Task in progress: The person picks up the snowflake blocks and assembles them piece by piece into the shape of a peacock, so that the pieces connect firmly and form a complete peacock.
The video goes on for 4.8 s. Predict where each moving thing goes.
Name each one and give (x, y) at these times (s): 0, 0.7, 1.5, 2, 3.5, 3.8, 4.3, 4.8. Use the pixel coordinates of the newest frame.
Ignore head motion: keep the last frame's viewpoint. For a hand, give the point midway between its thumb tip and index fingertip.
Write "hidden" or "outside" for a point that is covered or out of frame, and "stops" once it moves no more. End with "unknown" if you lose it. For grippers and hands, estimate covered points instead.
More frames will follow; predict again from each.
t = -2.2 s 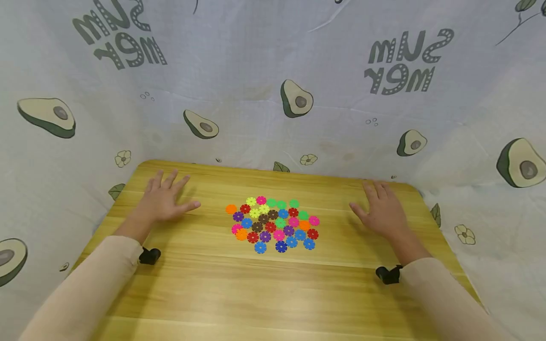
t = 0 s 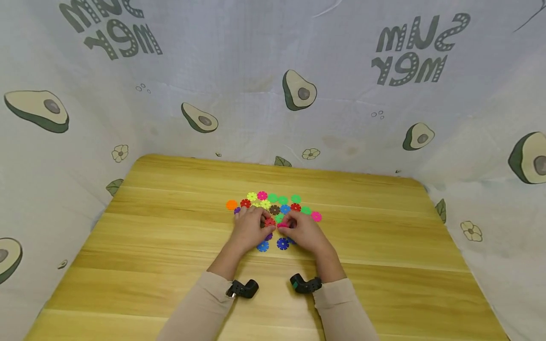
red snowflake block: (270, 223) (268, 217) (266, 218) (254, 207) (261, 219) stops
pink snowflake block: (282, 225) (276, 215) (272, 214) (251, 203) (262, 213) stops
purple snowflake block: (269, 236) (269, 236) (269, 236) (266, 233) (270, 212) stops
left hand: (282, 224) (277, 212) (274, 211) (262, 204) (268, 216) stops
right hand: (290, 230) (286, 219) (283, 217) (275, 233) (283, 215) stops

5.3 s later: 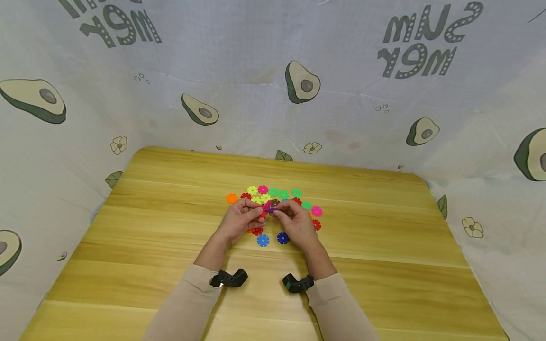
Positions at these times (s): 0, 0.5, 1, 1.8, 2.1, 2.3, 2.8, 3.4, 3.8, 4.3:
purple snowflake block: hidden hidden (287, 222) (281, 212) (278, 209) (278, 209) (279, 211) (276, 218) (269, 223) (269, 223)
right hand: (283, 212) (286, 210) (297, 217) (293, 216) (289, 213) (288, 214) (288, 213) (286, 219) (292, 213) (288, 215)

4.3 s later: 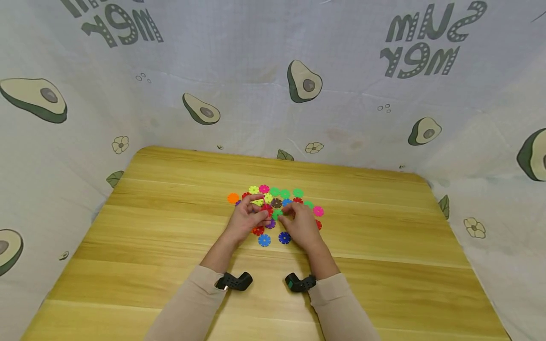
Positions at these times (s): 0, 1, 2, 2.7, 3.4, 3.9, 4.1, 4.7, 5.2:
green snowflake block: (278, 214) (276, 209) (273, 203) stops
pink snowflake block: hidden hidden (296, 211) (289, 209) (279, 207) (278, 211) (281, 208) (280, 217) (280, 217)
right hand: (290, 215) (288, 211) (307, 212) (298, 211) (289, 211) (288, 213) (292, 213) (302, 207) (299, 211)

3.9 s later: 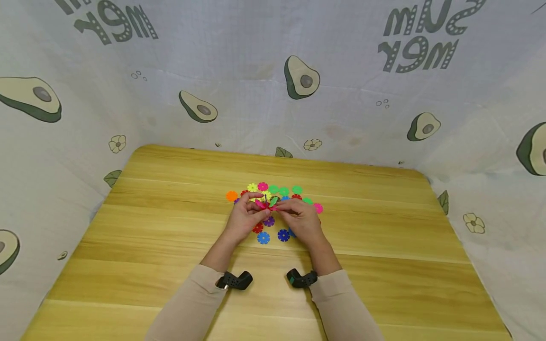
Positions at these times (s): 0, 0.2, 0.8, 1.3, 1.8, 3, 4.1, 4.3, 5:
light blue snowflake block: (286, 198) (286, 198) (286, 198) (287, 209) (288, 206) (275, 211) (276, 206) (273, 202) (273, 200)
right hand: (287, 211) (290, 210) (301, 204) (298, 208) (296, 207) (287, 212) (295, 204) (308, 200) (313, 211)

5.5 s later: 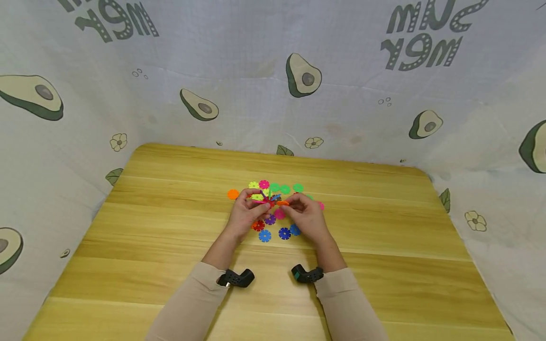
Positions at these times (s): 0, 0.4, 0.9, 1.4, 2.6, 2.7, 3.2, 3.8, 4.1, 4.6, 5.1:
purple snowflake block: (264, 196) (264, 196) (265, 196) (260, 195) hidden hidden hidden (251, 194) (251, 196) (255, 201) (258, 202)
purple snowflake block: (270, 219) (270, 219) (270, 219) (270, 219) (270, 219) (270, 219) (270, 219) (270, 219) (271, 219) (285, 195) (278, 198)
green snowflake block: hidden hidden hidden (267, 195) (277, 203) (277, 203) (277, 207) (257, 193) (257, 195) (263, 200) (265, 200)
pink snowflake block: (280, 214) (280, 214) (280, 214) (280, 214) (283, 197) (282, 196) (281, 199) (256, 183) (256, 186) (263, 191) (265, 191)
light blue snowflake block: (276, 198) (277, 198) (278, 199) (273, 199) (280, 209) (281, 209) (281, 212) (264, 193) (264, 196) (270, 199) (272, 201)
orange snowflake block: (282, 203) (278, 205) (278, 206) (274, 205) (278, 215) (278, 215) (278, 218) (268, 199) (268, 202) (275, 205) (275, 209)
left hand: (275, 198) (276, 199) (276, 199) (273, 197) (283, 203) (283, 203) (283, 206) (268, 195) (270, 196) (276, 200) (278, 201)
right hand: (293, 206) (290, 207) (289, 207) (290, 215) (294, 195) (294, 195) (292, 198) (285, 209) (279, 218) (296, 194) (291, 196)

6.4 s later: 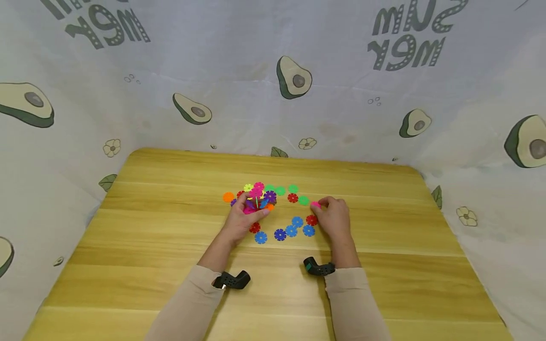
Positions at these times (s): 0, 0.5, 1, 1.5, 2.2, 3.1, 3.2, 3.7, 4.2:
pink snowflake block: (249, 210) (250, 211) (249, 209) (248, 209) (248, 207) (253, 201) (255, 199) (257, 203) (258, 205)
purple snowflake block: (250, 205) (250, 204) (250, 202) (249, 202) (250, 201) hidden hidden hidden (265, 207)
purple snowflake block: (270, 197) (271, 197) (269, 195) (268, 194) (268, 193) (277, 212) (277, 216) (273, 224) (268, 225)
green snowflake block: (257, 202) (257, 202) (257, 201) (256, 200) hidden (267, 204) (269, 206) (270, 213) (269, 215)
pink snowflake block: (257, 192) (257, 192) (256, 190) (255, 190) (256, 189) (274, 199) (276, 201) (277, 210) (275, 214)
light blue snowflake block: (264, 203) (265, 203) (264, 202) (263, 201) (263, 199) (269, 212) (270, 214) (268, 220) (265, 222)
orange snowflake block: (270, 207) (270, 207) (269, 205) (269, 205) (267, 204) (264, 217) (265, 218) (261, 223) hidden
pink snowflake block: (316, 205) (310, 197) (279, 202) (277, 204) (274, 204) (267, 223) (267, 225) (262, 230) (257, 230)
green snowflake block: (304, 201) (304, 201) (304, 201) (304, 201) (304, 201) (304, 202) (304, 202) (290, 192) (273, 200)
right hand: (327, 205) (319, 198) (291, 202) (289, 205) (286, 206) (315, 202) (315, 202) (302, 193) (286, 200)

